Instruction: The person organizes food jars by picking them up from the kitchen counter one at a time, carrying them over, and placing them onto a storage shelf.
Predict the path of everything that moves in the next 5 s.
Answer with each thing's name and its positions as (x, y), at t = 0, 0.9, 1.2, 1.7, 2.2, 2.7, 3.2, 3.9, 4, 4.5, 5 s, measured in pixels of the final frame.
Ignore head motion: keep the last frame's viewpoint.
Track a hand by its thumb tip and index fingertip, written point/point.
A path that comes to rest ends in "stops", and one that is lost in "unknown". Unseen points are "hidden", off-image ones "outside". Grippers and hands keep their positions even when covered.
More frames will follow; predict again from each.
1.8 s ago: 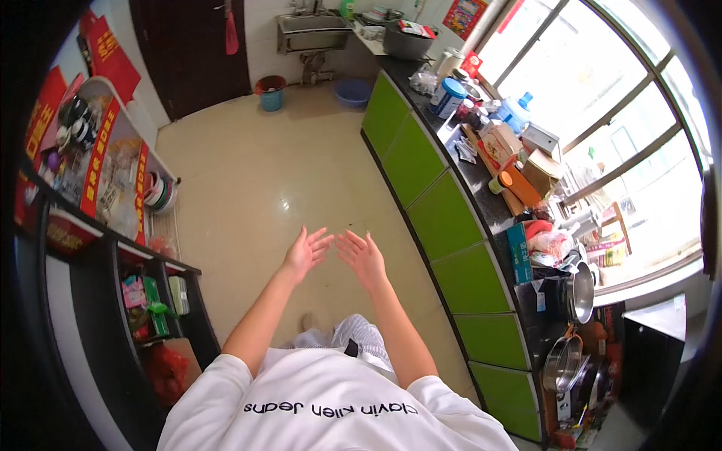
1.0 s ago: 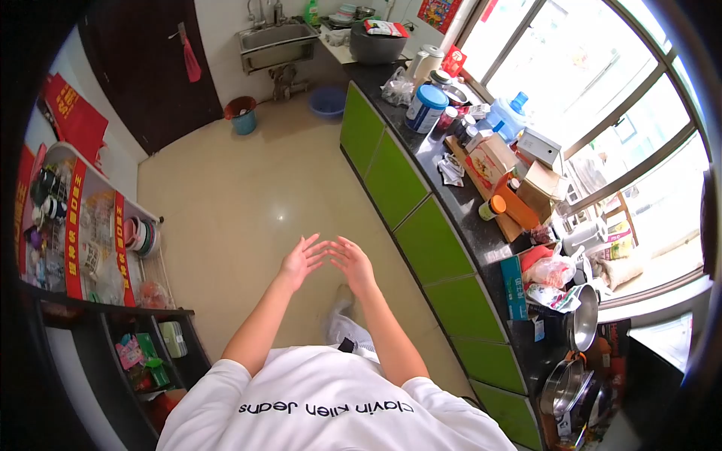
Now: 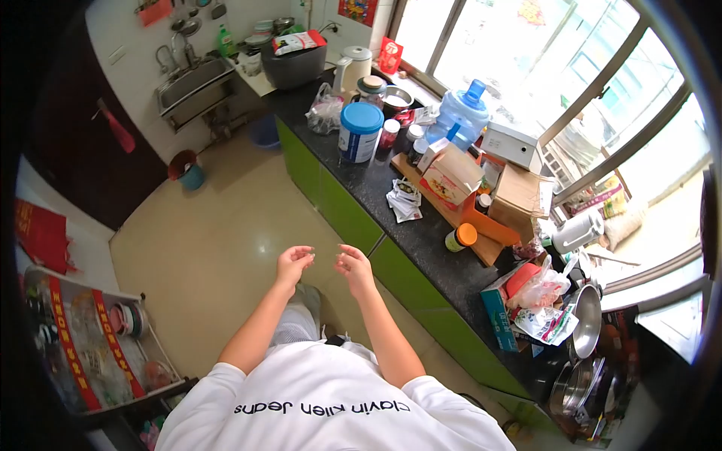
clear jar with red label: (388, 134) (388, 134) (388, 134) (388, 134) (388, 134) (388, 134) (392, 135) (395, 101) (391, 97) (328, 125) (311, 165)
left hand: (311, 256)/(310, 250) (277, 153)/(278, 152) (289, 142)/(293, 139) (356, 58)/(360, 56) (439, 71)/(445, 69) (400, 119)/(402, 120) (387, 123)/(398, 125) (399, 86)/(407, 83) (397, 81)/(401, 78) (332, 100)/(341, 102) (318, 136)/(325, 154)
right hand: (341, 256)/(341, 247) (292, 145)/(296, 142) (300, 135)/(305, 131) (306, 90)/(292, 91) (334, 79)/(323, 81) (392, 126)/(397, 130) (390, 133)/(396, 128) (403, 99)/(408, 92) (398, 96)/(404, 91) (333, 130)/(343, 122) (303, 171)/(316, 167)

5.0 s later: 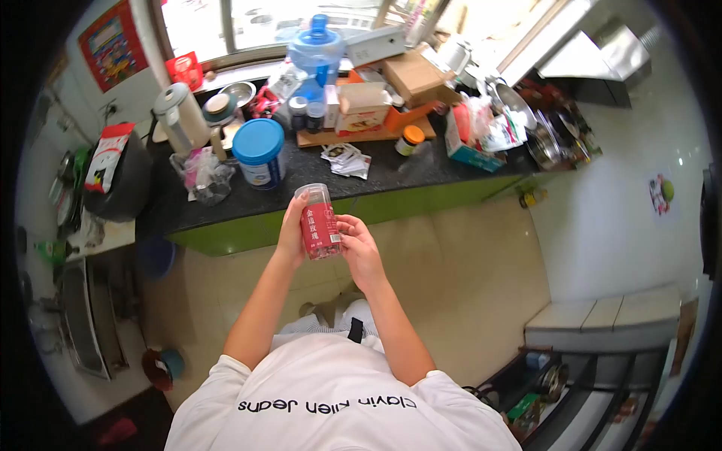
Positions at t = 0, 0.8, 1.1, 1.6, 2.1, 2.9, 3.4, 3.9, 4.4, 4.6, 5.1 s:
clear jar with red label: (318, 222) (521, 315) (549, 338) (559, 369) (562, 397) (589, 364) (590, 364) (590, 371) (597, 384) (601, 389) (611, 394)
left hand: (301, 195)/(318, 200) (531, 298)/(531, 292) (558, 325)/(558, 320) (570, 358)/(570, 351) (566, 401)/(565, 393) (593, 361)/(590, 358) (594, 362)/(591, 363) (592, 370)/(589, 370) (597, 384)/(596, 383) (601, 389)/(601, 388) (612, 394)/(613, 394)
right hand: (343, 233)/(338, 218) (531, 320)/(527, 314) (556, 343)/(553, 339) (566, 374)/(559, 368) (562, 402)/(559, 398) (592, 368)/(588, 366) (593, 369)/(587, 369) (593, 376)/(588, 375) (600, 389)/(596, 387) (602, 392)/(600, 391) (610, 397)/(609, 397)

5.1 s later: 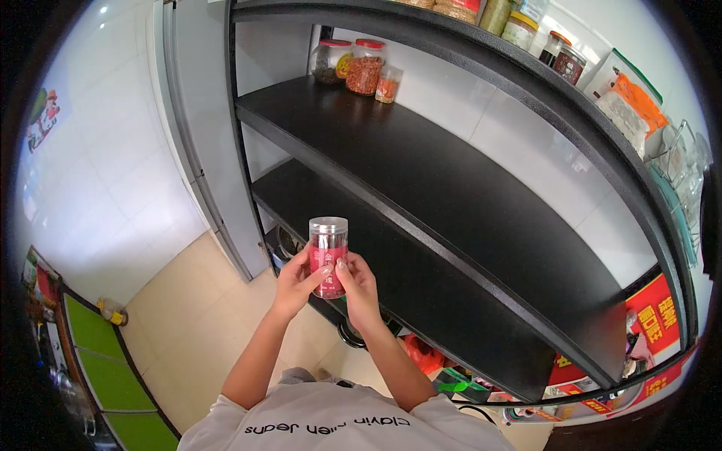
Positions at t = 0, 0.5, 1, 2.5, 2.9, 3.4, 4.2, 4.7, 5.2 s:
clear jar with red label: (328, 258) (333, 195) (353, 129) (402, 101) (402, 101) (400, 99) (404, 91) stops
left hand: (327, 269)/(325, 244) (330, 218)/(328, 176) (348, 140)/(354, 112) (401, 103)/(402, 95) (401, 109)/(400, 99) (389, 102)/(387, 98) (386, 115)/(387, 115) (369, 186)/(379, 185) (465, 318)/(494, 281)
right hand: (338, 264)/(335, 252) (342, 211)/(348, 192) (330, 201)/(342, 178) (396, 114)/(408, 111) (404, 112)/(411, 110) (403, 112)/(411, 114) (402, 118)/(409, 116) (372, 206)/(385, 189) outside

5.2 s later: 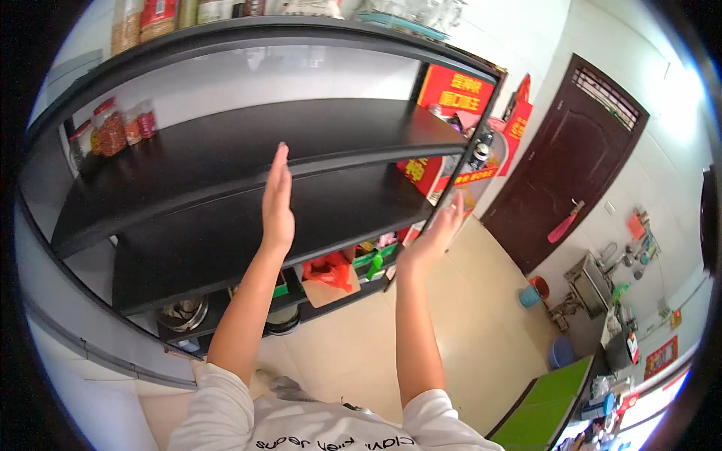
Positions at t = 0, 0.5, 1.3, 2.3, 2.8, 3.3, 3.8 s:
left hand: (282, 169)/(282, 146) (429, 267)/(426, 247) (499, 294)/(503, 291) (523, 325)/(528, 324) (567, 359)/(569, 358) (585, 383)/(587, 384) (603, 379)/(605, 381)
right hand: (448, 208)/(458, 193) (509, 301)/(504, 287) (499, 303)/(509, 296) (524, 335)/(528, 334) (571, 368)/(574, 366) (581, 404)/(582, 402) (595, 394)/(597, 393)

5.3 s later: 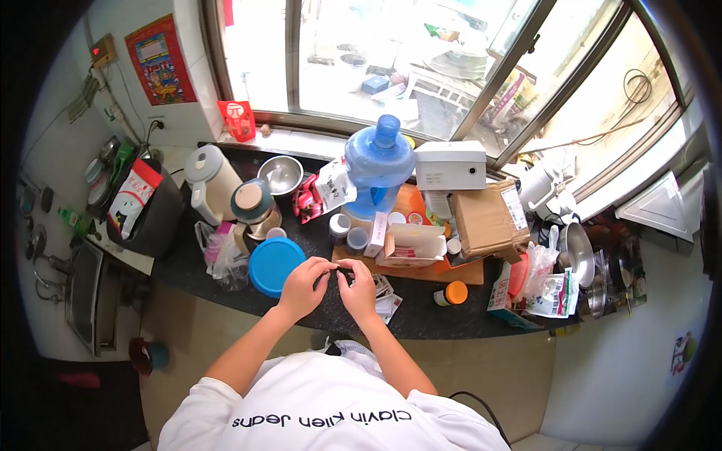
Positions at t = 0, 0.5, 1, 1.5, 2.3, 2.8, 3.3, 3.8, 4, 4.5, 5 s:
clear jar with dark blue label: (338, 228) (338, 228) (337, 224) (324, 229) (278, 327) (289, 395) (369, 414) (465, 441) outside outside outside
left hand: (327, 277)/(332, 268) (339, 232)/(345, 208) (338, 226)/(341, 208) (329, 233)/(323, 207) (255, 339)/(245, 309) (257, 412)/(276, 393) (361, 440)/(367, 430) outside outside outside outside
right hand: (340, 275)/(342, 264) (344, 240)/(350, 219) (343, 230)/(344, 213) (333, 233)/(333, 209) (270, 360)/(283, 328) (278, 429)/(298, 413) (355, 447)/(382, 437) outside outside outside outside

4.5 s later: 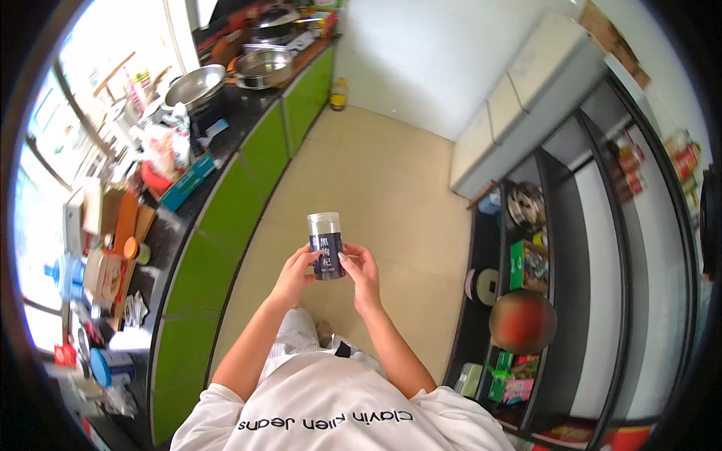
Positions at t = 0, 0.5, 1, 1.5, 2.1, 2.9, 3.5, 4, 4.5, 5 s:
clear jar with dark blue label: (326, 246) (427, 216) (481, 181) (525, 191) (593, 203) (638, 191) (635, 185) (640, 191) stops
left hand: (313, 253)/(323, 245) (414, 219)/(418, 218) (472, 180)/(471, 183) (519, 188)/(518, 186) (587, 202)/(585, 200) (632, 191)/(637, 186) (630, 187)/(634, 183) (635, 193)/(634, 191) (634, 195)/(634, 193) (631, 198)/(636, 196)
right hand: (343, 257)/(346, 247) (436, 230)/(438, 227) (480, 195)/(485, 197) (519, 205)/(525, 207) (587, 213)/(592, 213) (629, 199)/(635, 199) (627, 191)/(632, 194) (644, 204)/(641, 203) (637, 202)/(635, 206) (636, 205)/(639, 205)

